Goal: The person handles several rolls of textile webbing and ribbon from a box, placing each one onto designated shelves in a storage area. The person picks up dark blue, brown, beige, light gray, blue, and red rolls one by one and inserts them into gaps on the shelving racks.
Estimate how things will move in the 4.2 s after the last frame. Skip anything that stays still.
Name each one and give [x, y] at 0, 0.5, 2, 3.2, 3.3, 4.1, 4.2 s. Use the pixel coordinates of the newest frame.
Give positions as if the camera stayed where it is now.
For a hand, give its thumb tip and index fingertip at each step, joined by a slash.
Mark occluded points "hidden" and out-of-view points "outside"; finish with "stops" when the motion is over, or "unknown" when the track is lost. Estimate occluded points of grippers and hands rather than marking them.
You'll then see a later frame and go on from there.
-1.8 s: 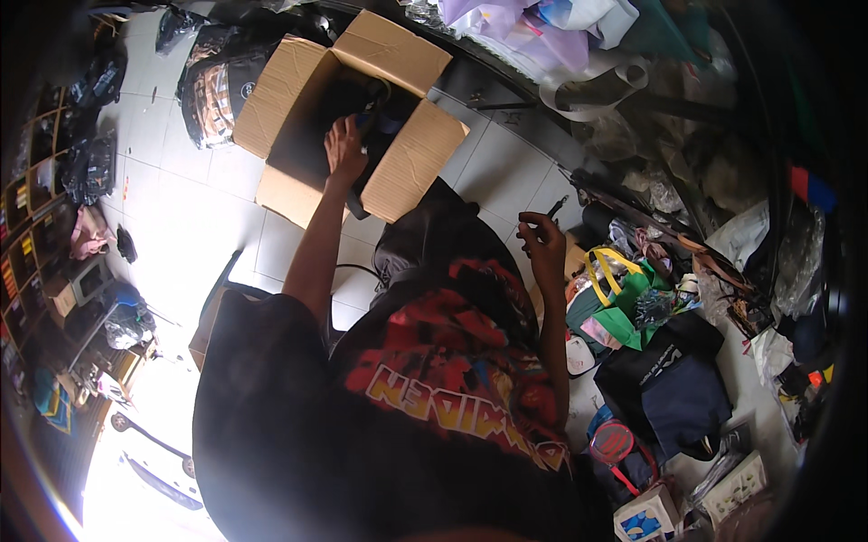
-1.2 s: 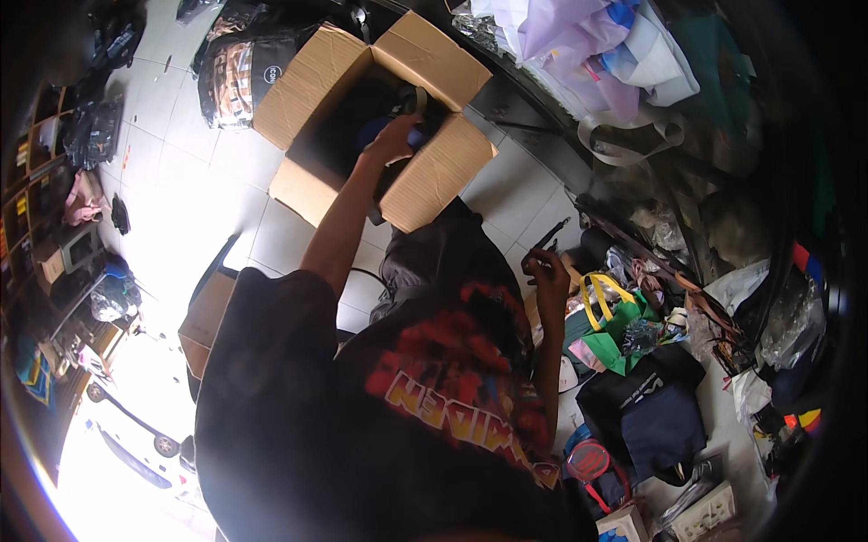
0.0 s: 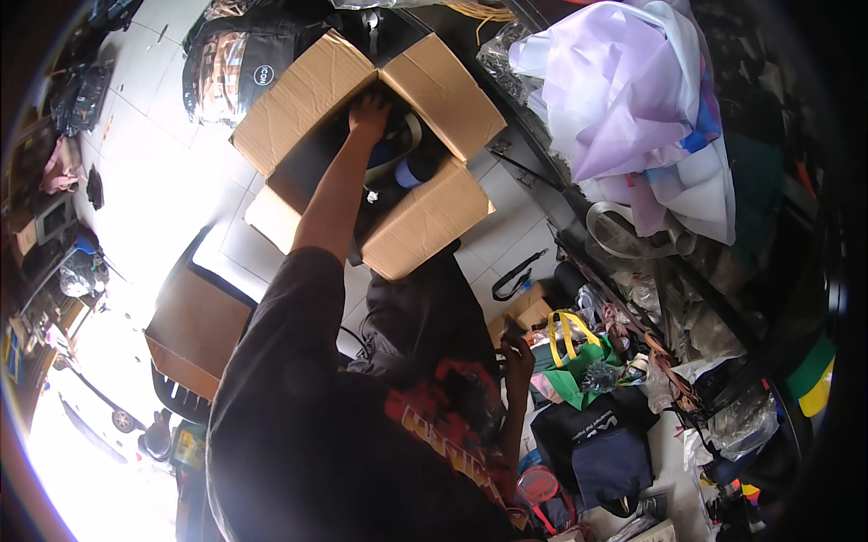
navy webbing roll: hidden [372, 136] [665, 476] [669, 467] [672, 466] [685, 494] [677, 495]
left hand: [378, 122]/[388, 105] [362, 129]/[363, 122] [678, 471]/[700, 453] [676, 469]/[702, 441] [677, 468]/[703, 439] [704, 494]/[727, 470] [701, 495]/[720, 474]
right hand: [504, 344]/[505, 336] [504, 329]/[506, 321] [670, 478]/[689, 473] [675, 473]/[680, 463] [674, 474]/[679, 465] [688, 504]/[700, 490] [691, 502]/[705, 489]

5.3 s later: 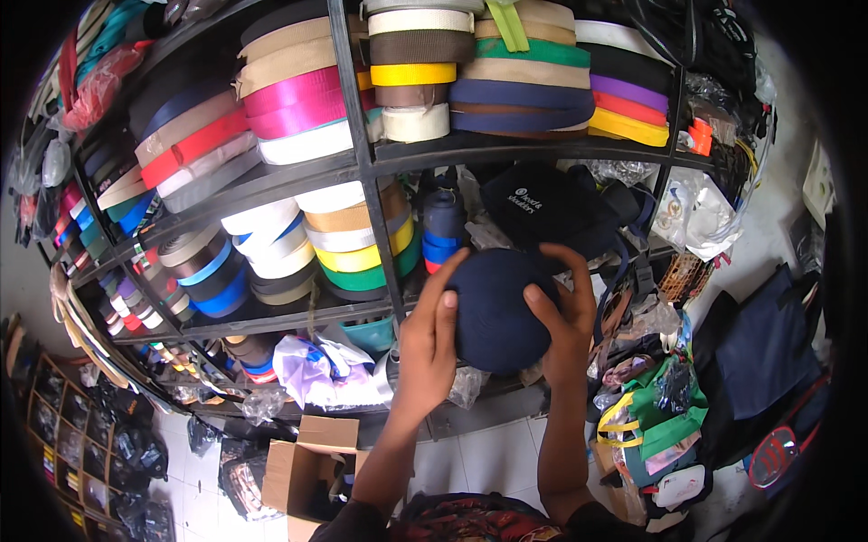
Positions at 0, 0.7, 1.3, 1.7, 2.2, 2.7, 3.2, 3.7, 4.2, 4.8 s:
navy webbing roll: [500, 310] [432, 48] outside outside outside outside outside [453, 7] outside hidden
left hand: [448, 289]/[455, 253] [373, 31]/[353, 38] outside outside outside outside outside outside [426, 46]/outside [338, 473]/[337, 470]
right hand: [532, 289]/[539, 252] [450, 91]/[502, 24] outside outside outside outside outside outside [448, 7]/outside [443, 353]/[441, 344]

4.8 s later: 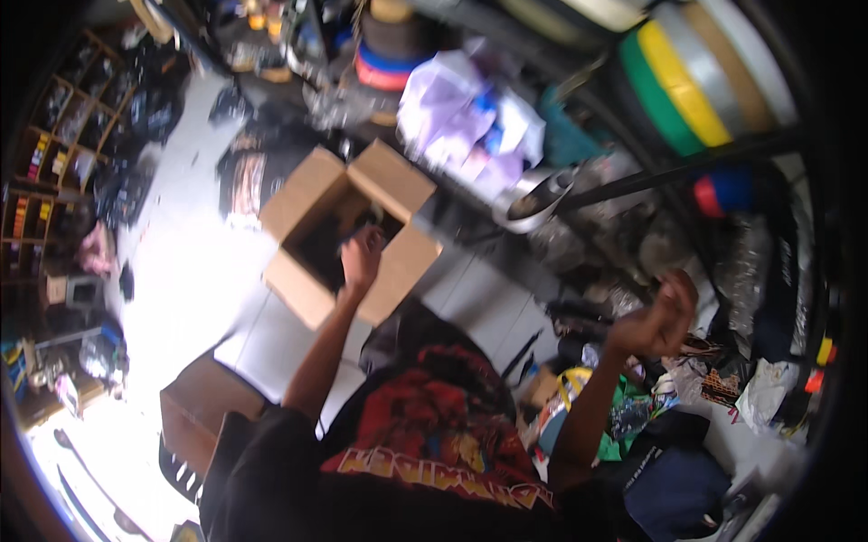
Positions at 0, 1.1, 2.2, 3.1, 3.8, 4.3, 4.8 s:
dark royal blue webbing roll: hidden [367, 241] [342, 237] [432, 251] [431, 214] [495, 243] [595, 326]
left hand: [377, 236]/[378, 231] [353, 253]/[357, 240] [340, 251]/[334, 236] [417, 257]/[414, 227] [411, 207]/[407, 190] [475, 237]/[464, 212] [576, 320]/[568, 275]
right hand: [667, 282]/[672, 270] [495, 356]/[495, 350] [497, 360]/[499, 354] [455, 247]/[463, 220] [420, 244]/[481, 199] [449, 272]/[537, 245] [584, 344]/[605, 329]

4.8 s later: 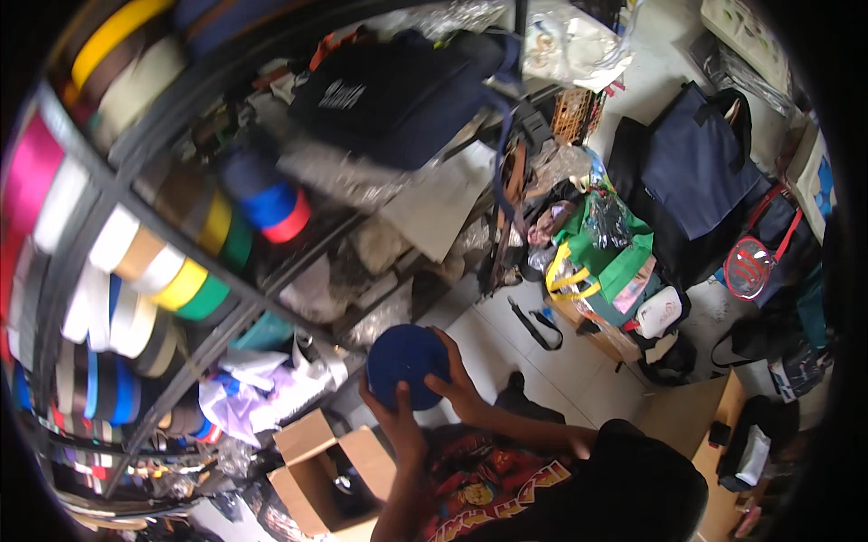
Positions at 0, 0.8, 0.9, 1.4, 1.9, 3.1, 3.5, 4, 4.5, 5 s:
dark royal blue webbing roll: [408, 367] [577, 121] [590, 84] outside outside stops
left hand: [402, 382]/[367, 370] [587, 165]/[522, 119] [606, 127]/[544, 73] outside outside outside [540, 89]/[536, 71] [463, 319]/[454, 312] [395, 430]/[395, 427] [354, 492]/[343, 491]
right hand: [426, 380]/[436, 330] [591, 168]/[593, 116] [597, 136]/[606, 85] outside outside outside [551, 49]/[552, 47] [478, 265]/[475, 260] [500, 359]/[497, 356] [494, 368]/[491, 363]

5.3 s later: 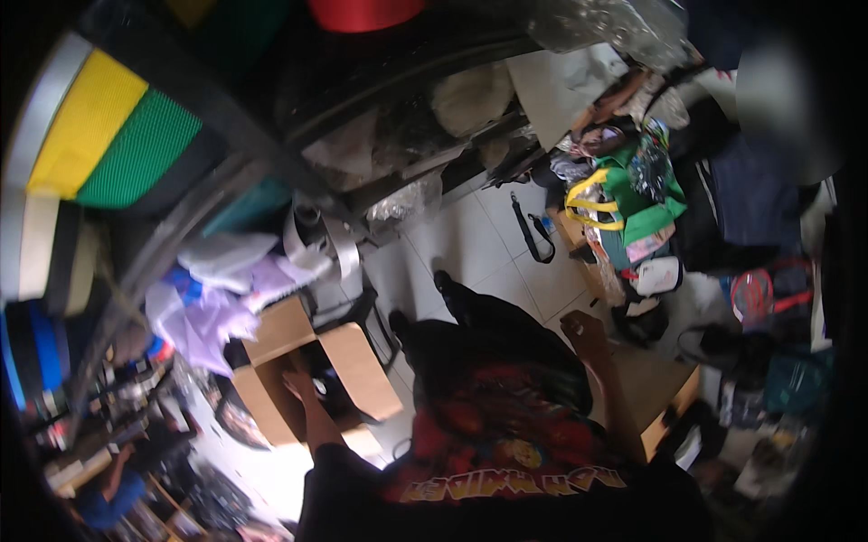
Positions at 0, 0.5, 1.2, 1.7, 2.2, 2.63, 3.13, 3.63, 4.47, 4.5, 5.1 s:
cerulean blue webbing roll: hidden hidden hidden hidden [323, 390] [605, 331] [742, 233] hidden hidden hidden hidden
left hand: [298, 364]/[289, 369] [321, 374]/[316, 373] [321, 372]/[310, 360] [319, 372]/[308, 363] [327, 394]/[304, 381] [571, 337]/[573, 324] [736, 224]/[721, 216] unknown
right hand: [564, 326]/[564, 321] [539, 401]/[540, 397] [519, 405]/[522, 397] [517, 403]/[519, 395] [493, 370]/[491, 356] [645, 322]/[636, 278] [729, 301]/[754, 219] unknown

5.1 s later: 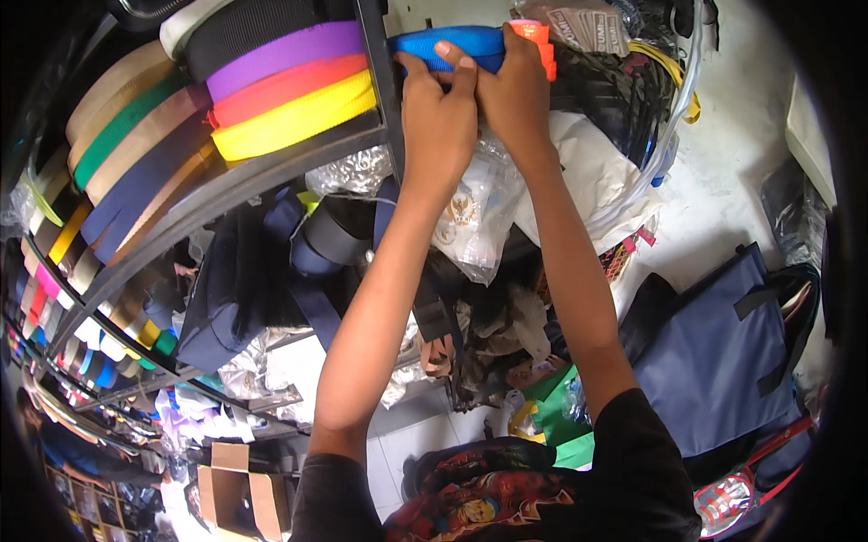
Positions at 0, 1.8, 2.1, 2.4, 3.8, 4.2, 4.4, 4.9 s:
small bright blue webbing roll: hidden hidden hidden hidden hidden hidden [279, 501] [244, 496]
left hand: [467, 60]/[425, 56] [262, 516]/[261, 512] [281, 512]/[269, 493] [285, 513]/[270, 496] [253, 514]/[247, 508] [255, 515]/[247, 511] [253, 513]/[244, 509] [240, 511]/[219, 497]
right hand: [440, 53]/[510, 29] [277, 500]/[277, 495] [264, 487]/[260, 482] [265, 482]/[260, 475] [278, 502]/[280, 496] [286, 503]/[290, 498] [280, 507]/[284, 501] [244, 499]/[247, 491]

